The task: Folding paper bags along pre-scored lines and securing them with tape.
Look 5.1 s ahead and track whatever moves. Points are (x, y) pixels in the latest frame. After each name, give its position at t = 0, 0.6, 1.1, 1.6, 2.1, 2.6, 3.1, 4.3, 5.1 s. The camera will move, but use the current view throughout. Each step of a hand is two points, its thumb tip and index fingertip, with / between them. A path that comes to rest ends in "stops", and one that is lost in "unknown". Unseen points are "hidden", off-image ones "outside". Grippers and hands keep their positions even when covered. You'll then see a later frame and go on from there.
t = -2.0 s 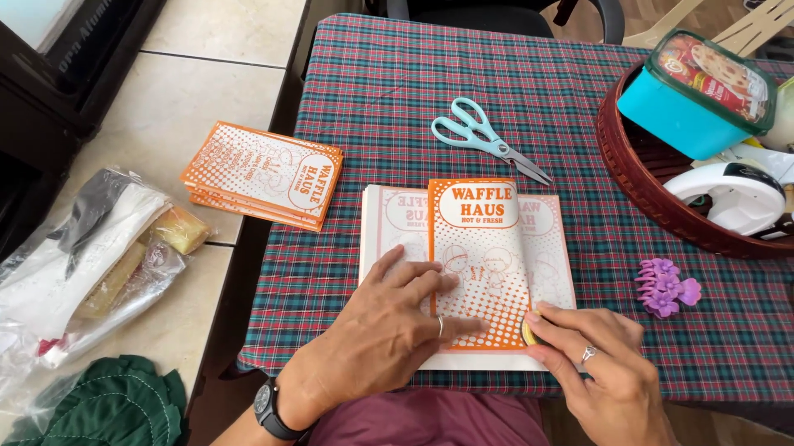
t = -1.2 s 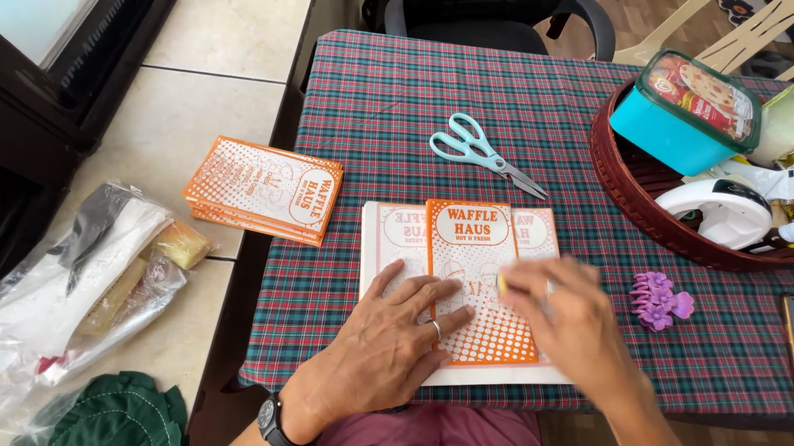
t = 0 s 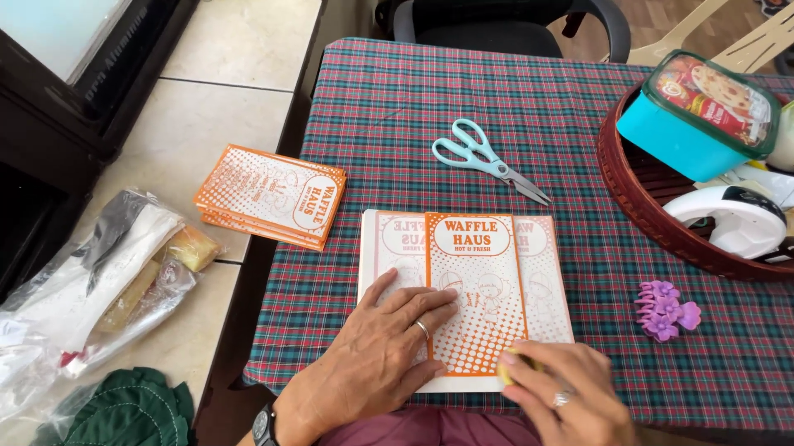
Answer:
folded orange and white paper bag: (476, 294) (473, 352) (263, 153) (273, 181) stops
small yellow tape roll: (509, 368) (621, 343) stops
left hand: (443, 371)/(455, 310) (457, 412)/(466, 404) (212, 170)/(180, 185) (259, 198)/(226, 182) (397, 411)/(365, 348) (398, 387)/(376, 354) (400, 391)/(376, 369) (394, 389)/(374, 380) (393, 385)/(386, 369)
right hand: (506, 388)/(507, 362) (610, 339)/(613, 327) (602, 334)/(610, 321) (606, 333)/(620, 317) (552, 395)/(579, 343) (558, 390)/(572, 350) (557, 394)/(568, 351) (482, 391)/(487, 373) (482, 394)/(486, 377)

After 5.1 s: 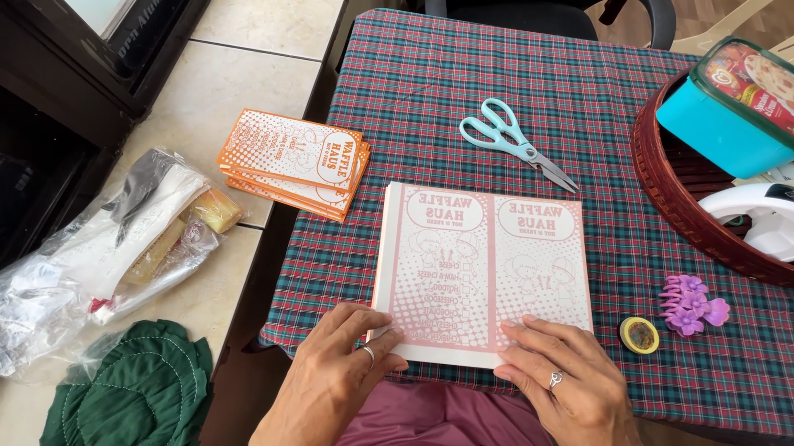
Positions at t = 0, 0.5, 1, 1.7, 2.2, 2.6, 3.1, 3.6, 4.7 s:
left hand: (407, 353)/(401, 337) (408, 360)/(401, 340) (407, 360)/(402, 336) (406, 359)/(403, 338) (409, 361)/(403, 341) (409, 360)/(404, 339) (458, 370)/(443, 344) (469, 361)/(459, 349) (468, 349)/(457, 346)

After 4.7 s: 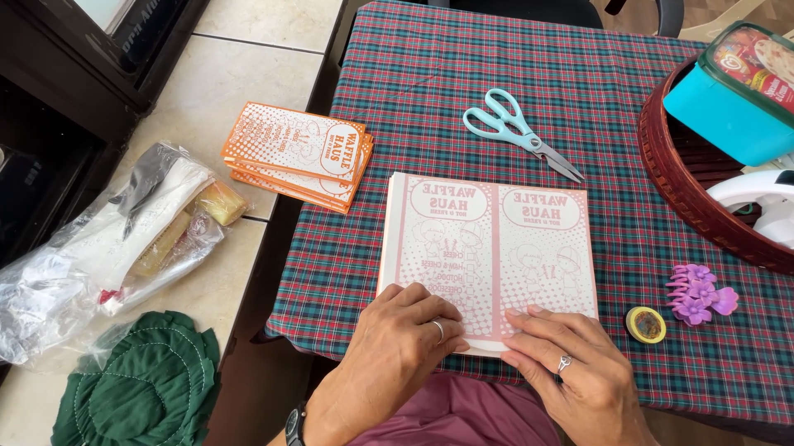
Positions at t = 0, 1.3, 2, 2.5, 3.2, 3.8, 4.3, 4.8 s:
left hand: (472, 337)/(461, 335) (475, 349)/(457, 337) (465, 331)/(457, 331) (471, 349)/(457, 331) (467, 349)/(456, 337) (470, 349)/(455, 337) (461, 333)/(459, 327) (420, 353)/(421, 322)

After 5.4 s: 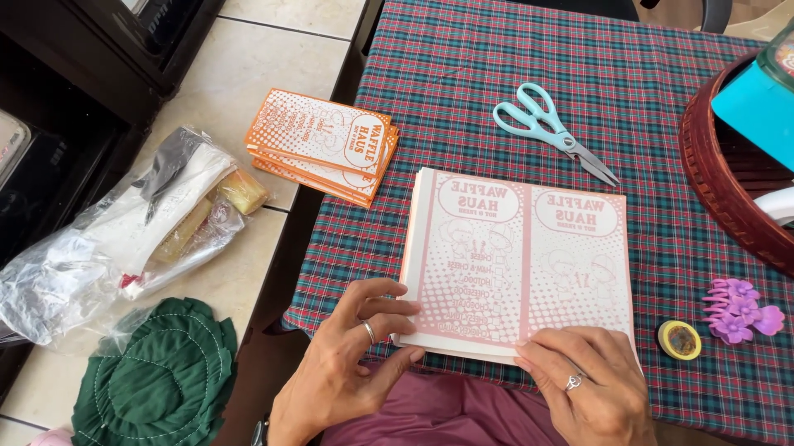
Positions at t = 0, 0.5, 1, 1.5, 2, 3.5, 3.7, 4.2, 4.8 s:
left hand: (421, 349)/(410, 335) (419, 334)/(410, 337) (423, 342)/(409, 340) (422, 328)/(412, 333) (423, 317)/(410, 329) (415, 316)/(402, 317) (410, 317)/(428, 330) (446, 356)/(451, 331) (469, 364)/(513, 337)
right hand: (519, 355)/(521, 347) (511, 350)/(515, 347) (512, 353)/(514, 346) (514, 347)/(518, 345) (517, 344)/(521, 341) (516, 347)/(522, 342) (516, 347)/(522, 341) (512, 344)/(521, 342) (551, 345)/(554, 345)

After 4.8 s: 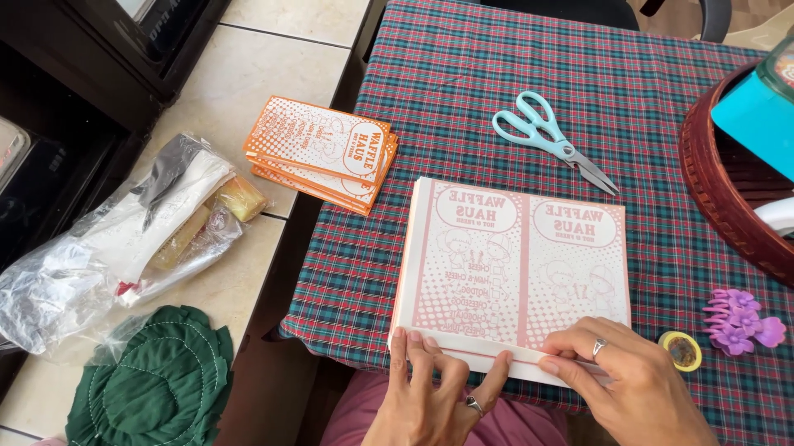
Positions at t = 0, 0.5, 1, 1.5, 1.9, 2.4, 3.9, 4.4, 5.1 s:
small yellow tape roll: (680, 352) (680, 352) (680, 352) (680, 352) (680, 352) (678, 355) (593, 383) (500, 365) (452, 348)
left hand: (464, 379)/(509, 352) (450, 363)/(532, 353) (472, 383)/(548, 361) (463, 372)/(551, 360) (478, 381)/(550, 360) (472, 378)/(550, 361) (456, 389)/(485, 354) (444, 391)/(469, 347) (472, 393)/(465, 348)
right hand: (547, 359)/(550, 359) (539, 362)/(552, 359) (559, 363)/(569, 367) (585, 371)/(590, 373) (595, 376)/(613, 350) (662, 363)/(684, 353) (565, 398)/(570, 377) (484, 388)/(494, 354) (465, 385)/(485, 347)

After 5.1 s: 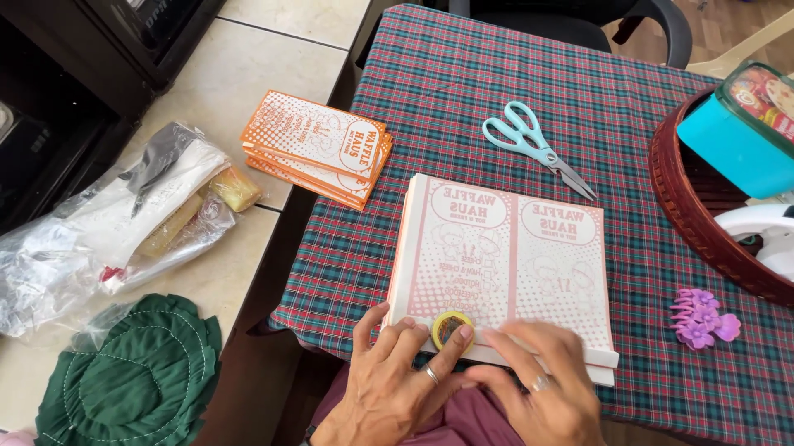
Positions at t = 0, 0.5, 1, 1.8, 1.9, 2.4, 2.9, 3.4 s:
small yellow tape roll: (453, 331) (402, 318) (356, 299) (352, 280) stops
unfolded printed paper bag sheet: (509, 273) (507, 271) (508, 269) (508, 273) (509, 269) (512, 269) (494, 278) (499, 255)
left hand: (472, 374)/(467, 330) (406, 327)/(404, 310) (376, 319)/(377, 303) (380, 319)/(393, 313) (403, 339)/(411, 335) (419, 335)/(397, 354) (413, 337)/(440, 317) (514, 358)/(509, 351)
right hand: (464, 367)/(485, 329) (495, 356)/(492, 345) (494, 354)/(492, 346) (491, 355)/(489, 347) (490, 357)/(487, 347) (471, 350)/(483, 343) (504, 361)/(500, 350) (578, 364)/(575, 352)

